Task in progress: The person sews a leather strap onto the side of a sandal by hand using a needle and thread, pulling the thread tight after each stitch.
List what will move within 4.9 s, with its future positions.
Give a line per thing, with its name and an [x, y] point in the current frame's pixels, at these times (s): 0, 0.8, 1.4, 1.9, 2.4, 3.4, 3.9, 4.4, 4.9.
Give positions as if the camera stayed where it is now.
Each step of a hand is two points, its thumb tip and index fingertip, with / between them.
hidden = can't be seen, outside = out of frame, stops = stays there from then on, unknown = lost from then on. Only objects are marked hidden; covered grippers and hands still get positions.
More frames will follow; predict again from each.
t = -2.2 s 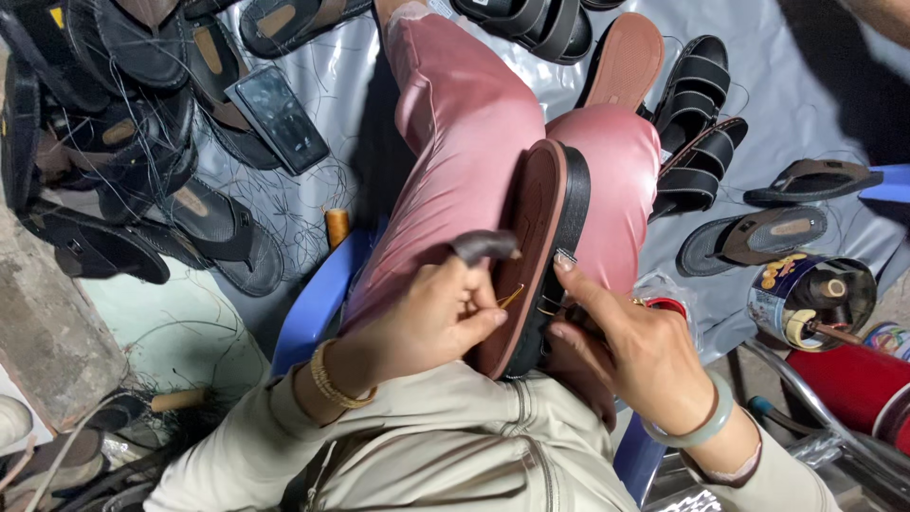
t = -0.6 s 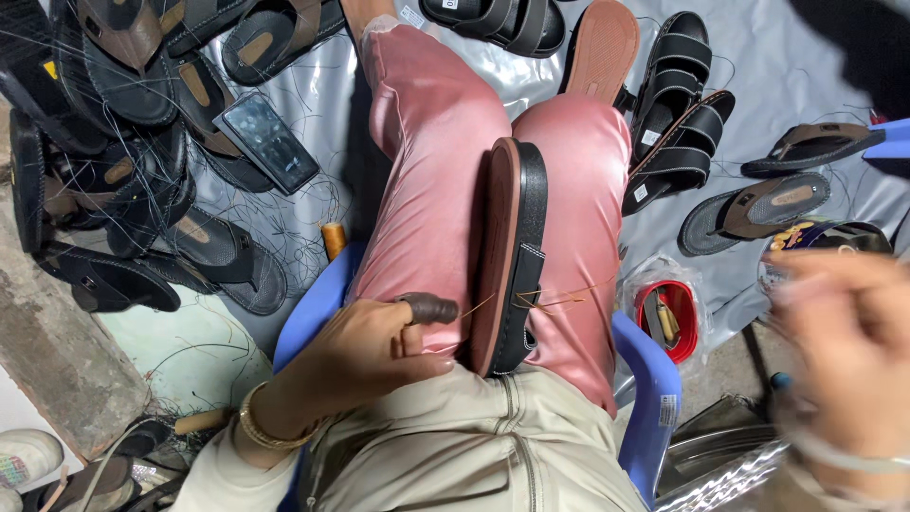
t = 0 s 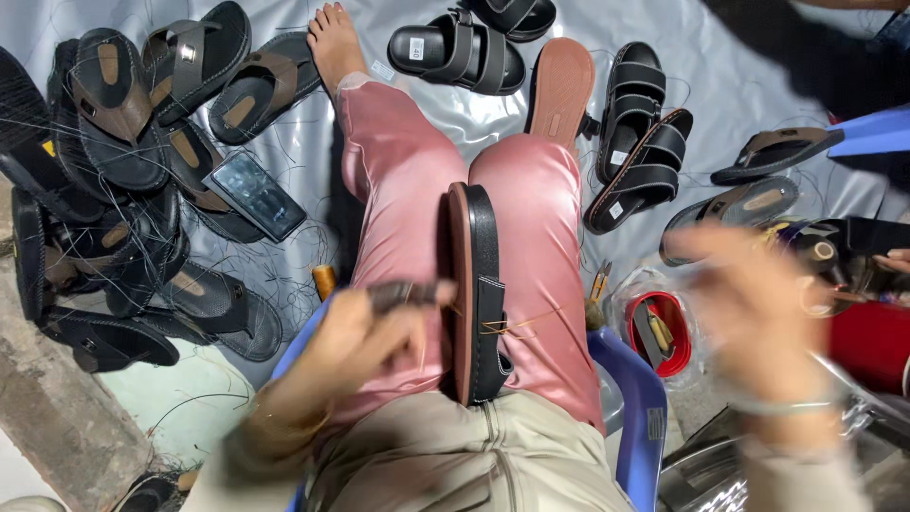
stitching awl: hidden hidden [536, 331] [531, 323] [527, 315] [553, 325] [566, 303] [539, 318] [543, 318]
orange sewing thread: [512, 323] [491, 318] [444, 317] [444, 317] [444, 317] [462, 311] [503, 321] [478, 321] [478, 318]
left hand: [422, 322]/[420, 348] [273, 184]/[248, 188] [475, 362]/[458, 246] [488, 363]/[469, 250] [497, 354]/[474, 241] [485, 351]/[454, 310] [479, 395]/[455, 361] [472, 391]/[441, 322] [429, 200]/[421, 221]
right hand: [711, 292]/[697, 242] [576, 343]/[558, 300] [545, 346]/[507, 312] [544, 346]/[515, 303] [518, 326]/[518, 261] [564, 339]/[527, 276] [548, 322]/[560, 327] [550, 317]/[576, 316] [545, 341]/[536, 318]

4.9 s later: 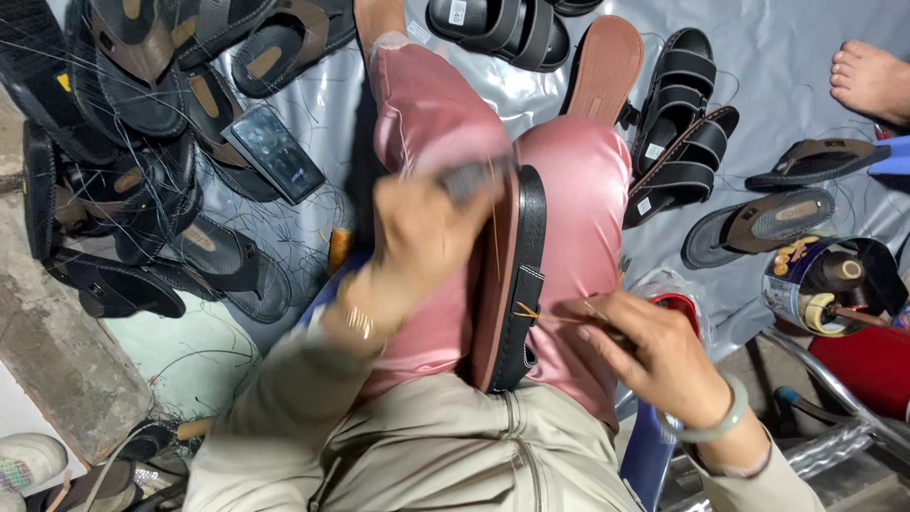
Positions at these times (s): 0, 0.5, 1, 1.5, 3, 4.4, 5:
stitching awl: [581, 312] [587, 312] [594, 313] hidden [735, 352] [618, 305] [597, 305]
orange sewing thread: [523, 309] [553, 298] [490, 282] [490, 282] [561, 296] [529, 291] [508, 280]
left hand: [484, 175]/[470, 196] [346, 22]/[367, 44] [504, 350]/[500, 216] [522, 344]/[522, 211] [528, 332]/[496, 261] [454, 136]/[485, 115] [314, 122]/[289, 114]
right hand: [582, 336]/[574, 311] [615, 300]/[616, 274] [580, 333]/[547, 294] [575, 317]/[551, 285] [704, 359]/[665, 292] [581, 313]/[575, 297] [603, 320]/[582, 273]

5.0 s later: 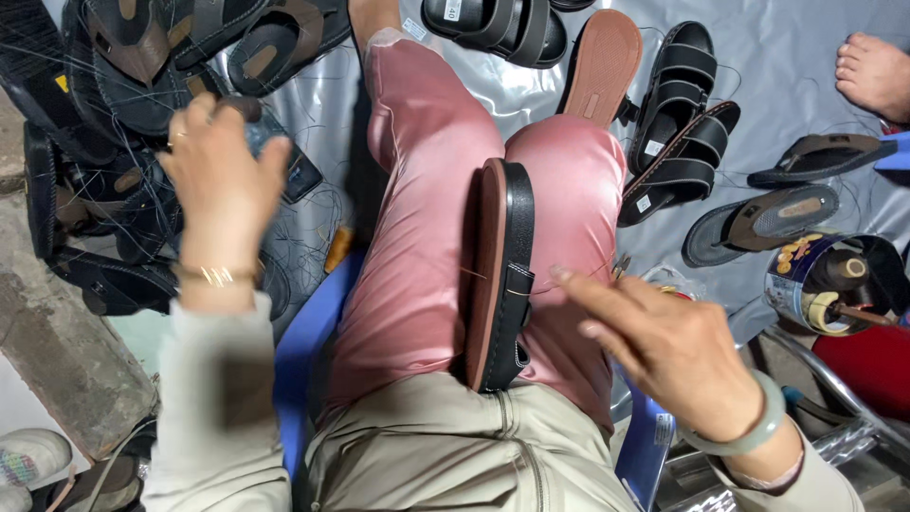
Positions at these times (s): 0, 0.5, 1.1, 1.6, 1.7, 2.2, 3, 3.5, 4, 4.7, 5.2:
stitching awl: [584, 311] [568, 310] [566, 299] [564, 290] [554, 298] [530, 295] [571, 320] [602, 338] [582, 326] [630, 309] [652, 317]
orange sewing thread: [498, 284] [470, 272] [470, 272] [474, 283] [476, 279] [442, 272] [481, 281] [539, 295] [520, 302] [545, 293] [559, 311]
left hand: [306, 127]/[281, 120] [494, 326]/[493, 192] [512, 323]/[508, 196] [441, 294]/[439, 281] [471, 379]/[439, 378] [415, 248]/[373, 223] [478, 305]/[471, 251] [504, 346]/[496, 307] [500, 350]/[476, 269] [543, 348]/[545, 316] [536, 320]/[549, 282]
right hand: [589, 326]/[568, 279] [576, 323]/[535, 288] [567, 318]/[543, 289] [553, 313]/[554, 257] [547, 313]/[541, 261] [534, 313]/[520, 257] [556, 318]/[523, 260] [610, 353]/[591, 354] [536, 335]/[548, 333] [583, 306]/[572, 285] [604, 324]/[605, 308]

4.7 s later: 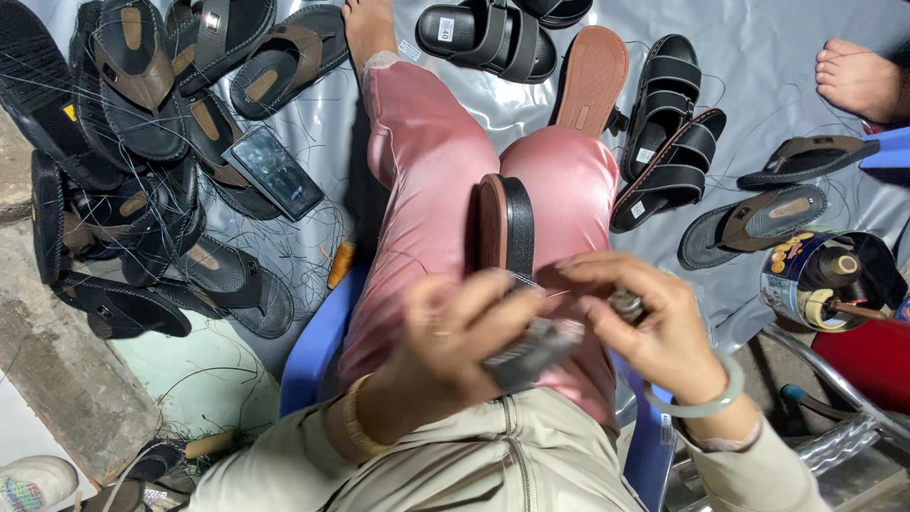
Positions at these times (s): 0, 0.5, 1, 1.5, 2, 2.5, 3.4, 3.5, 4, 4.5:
black sandal with reddish-brown sole: [505, 263] [505, 263] [505, 263] [505, 263] [505, 263] [496, 276] stops
stitching awl: [624, 304] [645, 311] [626, 304] [609, 299] [587, 298] [565, 297] [577, 293] [578, 293] [561, 285] [529, 277]
orange sewing thread: [543, 292] [556, 308] [579, 295] [517, 267] [516, 285] [469, 268] [469, 268] [469, 268] [469, 268] [481, 269]
left hand: [544, 344]/[544, 314] [536, 319]/[547, 282] [447, 322]/[431, 285] [416, 33]/[452, 32] [329, 127]/[311, 124] [496, 325]/[484, 194] [505, 324]/[502, 200] [507, 326]/[505, 201] [504, 311]/[491, 214] [474, 285]/[467, 266]
right hand: [580, 303]/[568, 284] [600, 319]/[601, 304] [841, 302]/[849, 291] [566, 299]/[587, 304] [593, 307]/[570, 265] [573, 308]/[536, 277] [588, 313]/[540, 259] [570, 316]/[547, 248] [553, 303]/[544, 241] [554, 297]/[523, 242]

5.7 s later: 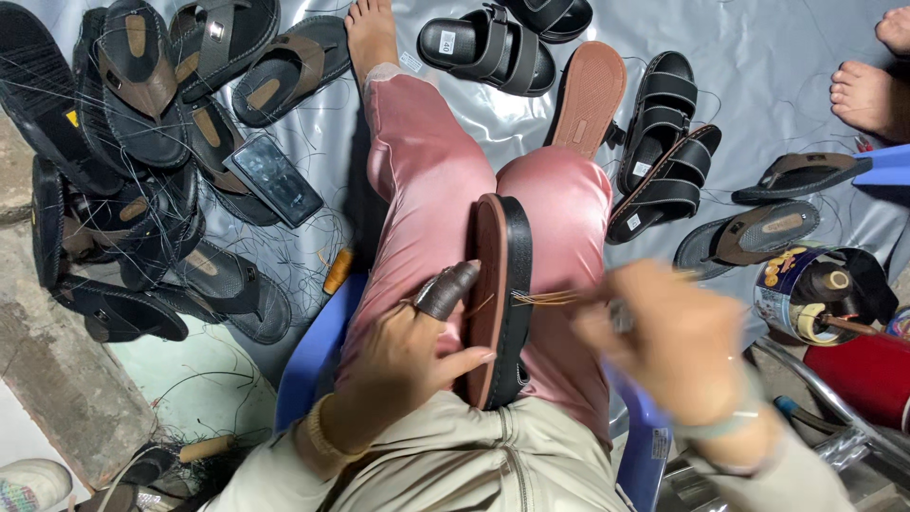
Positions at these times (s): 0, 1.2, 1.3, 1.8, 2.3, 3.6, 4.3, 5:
stitching awl: [619, 316] [580, 321] [571, 316] [567, 293] [563, 303] [621, 345] [566, 318] [555, 289]
orange sewing thread: [537, 299] [482, 281] [478, 267] [478, 267] [483, 282] [549, 299] [526, 299] [512, 297]
left hand: [488, 359]/[465, 278] [389, 208]/[352, 151] [469, 286]/[447, 177] [516, 322]/[517, 206] [477, 354]/[468, 332] [518, 352]/[525, 349] [501, 370]/[471, 283] [462, 375]/[433, 335]
right hand: [611, 302]/[612, 295] [575, 324]/[544, 292] [568, 319]/[536, 289] [571, 305]/[536, 285] [555, 313]/[560, 294] [634, 351]/[629, 360] [563, 315]/[553, 298] [551, 292]/[575, 291]

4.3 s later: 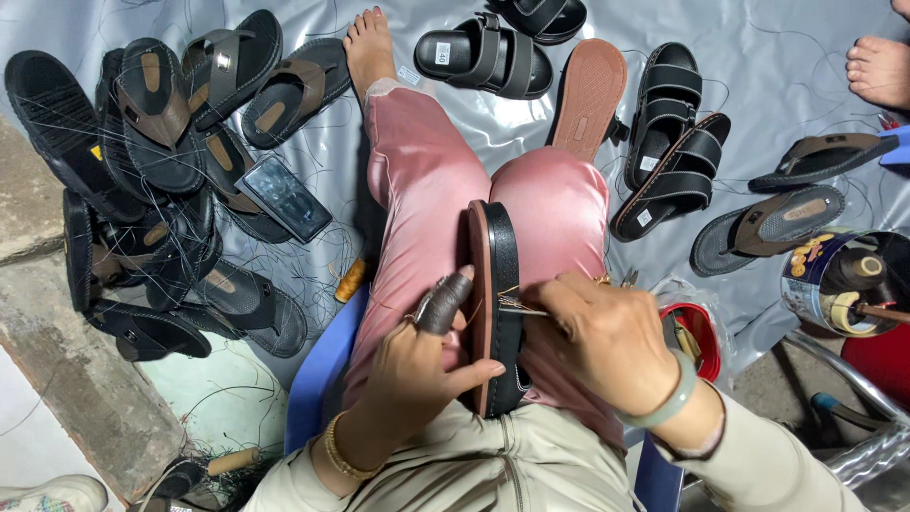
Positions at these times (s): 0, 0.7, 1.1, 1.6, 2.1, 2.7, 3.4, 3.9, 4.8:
stitching awl: [552, 316] [543, 287] [603, 288] [622, 317] [611, 325] [621, 286] [579, 288] [553, 289] [626, 347]
orange sewing thread: [508, 299] [499, 298] [509, 298] [526, 307] [515, 297] [505, 287] [461, 276] [487, 283] [507, 297]
left hand: [494, 372]/[459, 287] [456, 379]/[428, 340] [458, 370]/[435, 342] [447, 376]/[420, 373] [441, 217]/[437, 232] [271, 97]/[305, 119] [496, 311]/[481, 197] [450, 359]/[434, 352] [499, 350]/[484, 308]
right hand: [549, 313]/[538, 297] [538, 291]/[564, 289] [555, 309]/[552, 309] [606, 331]/[604, 342] [580, 323]/[554, 288] [587, 288]/[580, 260] [562, 303]/[520, 275] [543, 305]/[549, 287] [606, 342]/[624, 352]

